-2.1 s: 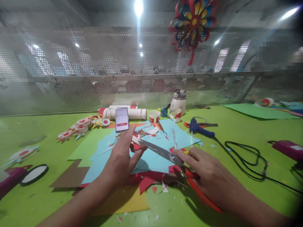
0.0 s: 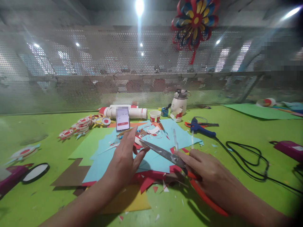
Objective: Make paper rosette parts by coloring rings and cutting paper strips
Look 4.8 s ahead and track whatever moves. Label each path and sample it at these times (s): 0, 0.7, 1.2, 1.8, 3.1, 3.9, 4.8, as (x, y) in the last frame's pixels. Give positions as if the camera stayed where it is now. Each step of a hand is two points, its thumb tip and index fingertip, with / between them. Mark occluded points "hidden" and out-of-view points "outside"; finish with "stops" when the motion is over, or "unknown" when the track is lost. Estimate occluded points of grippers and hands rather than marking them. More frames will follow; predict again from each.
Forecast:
large scissors with red and yellow handles: (179, 161) (180, 158) (185, 148) (184, 149) (180, 160) (179, 162) (179, 163)
white cut-down paper cup base: (139, 143) (138, 141) (142, 144) (137, 135) (135, 136) (138, 138) (138, 138)
left hand: (143, 146)/(139, 125) (144, 146)/(138, 126) (150, 149)/(147, 136) (145, 143)/(136, 126) (140, 142)/(134, 126) (140, 144)/(137, 127) (144, 146)/(137, 127)
right hand: (186, 169)/(175, 155) (189, 166)/(177, 152) (189, 157)/(179, 144) (186, 158)/(178, 143) (180, 172)/(176, 154) (184, 172)/(176, 157) (183, 172)/(174, 156)

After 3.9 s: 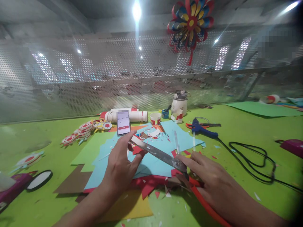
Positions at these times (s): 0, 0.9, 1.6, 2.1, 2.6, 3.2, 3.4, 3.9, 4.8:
left hand: (140, 149)/(136, 132) (144, 150)/(137, 132) stops
right hand: (186, 177)/(177, 160) (184, 176)/(175, 160) (190, 175)/(178, 162) (194, 177)/(177, 163) (186, 178)/(175, 163) (189, 178)/(177, 164) (187, 177)/(176, 163) (187, 178)/(176, 163) (183, 178)/(177, 162)

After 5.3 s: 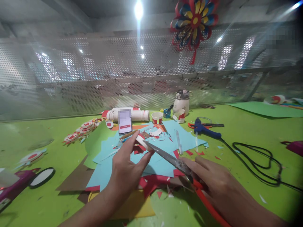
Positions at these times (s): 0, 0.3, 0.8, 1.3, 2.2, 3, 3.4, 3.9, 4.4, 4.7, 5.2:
large scissors with red and yellow handles: (185, 168) (187, 163) (195, 154) (191, 157) (195, 158) (196, 152) (197, 151) (196, 152) (196, 155) (196, 156) (197, 159)
white cut-down paper cup base: (142, 143) (141, 142) (165, 164) (174, 173) (152, 154) (146, 163) (146, 163) (146, 165) (147, 162) stops
left hand: (149, 151)/(139, 132) (148, 150)/(136, 131) (167, 176)/(166, 153) (174, 187)/(175, 164) (148, 156)/(158, 141) (142, 149)/(154, 161) (140, 149)/(154, 154) (141, 148)/(157, 162) (144, 143)/(159, 158) stops
right hand: (184, 181)/(178, 162) (185, 175)/(179, 160) (186, 167)/(180, 155) (185, 179)/(175, 158) (189, 164)/(184, 157) (207, 148)/(189, 142) (210, 147)/(192, 141) (210, 147)/(190, 144) (209, 155)/(189, 149) (209, 158)/(190, 150) (212, 159)/(192, 152)

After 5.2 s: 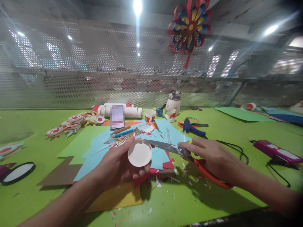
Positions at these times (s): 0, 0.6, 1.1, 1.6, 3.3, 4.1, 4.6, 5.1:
large scissors with red and yellow handles: (184, 152) (184, 152) (185, 153) (183, 153) (196, 155) (194, 181) (195, 182) (195, 184)
white cut-down paper cup base: (140, 153) (141, 156) (141, 154) (140, 152) (142, 147) (145, 150) (145, 151) (146, 153)
left hand: (138, 138)/(151, 151) (138, 137)/(153, 154) (137, 137)/(152, 154) (136, 137)/(147, 153) (142, 147)/(149, 136) (147, 155)/(153, 140) (147, 156)/(154, 142) (149, 158)/(155, 145)
right hand: (196, 152)/(180, 146) (198, 151)/(181, 147) (200, 154)/(181, 148) (198, 155)/(179, 150) (191, 169)/(189, 168) (193, 196)/(190, 198) (194, 197)/(189, 198) (195, 200)/(193, 199)

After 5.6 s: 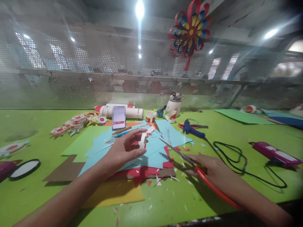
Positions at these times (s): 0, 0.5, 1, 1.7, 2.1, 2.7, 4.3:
large scissors with red and yellow handles: (189, 160) (182, 154) (186, 155) (178, 166) (178, 166) (180, 167) (183, 169)
white cut-down paper cup base: (143, 141) (138, 140) (136, 138) (137, 143) (138, 145) (140, 147) (141, 147)
left hand: (147, 149)/(149, 132) (146, 146)/(142, 129) (145, 145)/(140, 133) (142, 149)/(142, 135) (144, 151)/(143, 137) (147, 153)/(147, 134) (149, 153)/(145, 130)
right hand: (189, 168)/(182, 160) (186, 160)/(181, 155) (189, 164)/(181, 152) (188, 178)/(175, 160) (196, 177)/(176, 160) (197, 174)/(178, 161) (203, 175)/(182, 163)

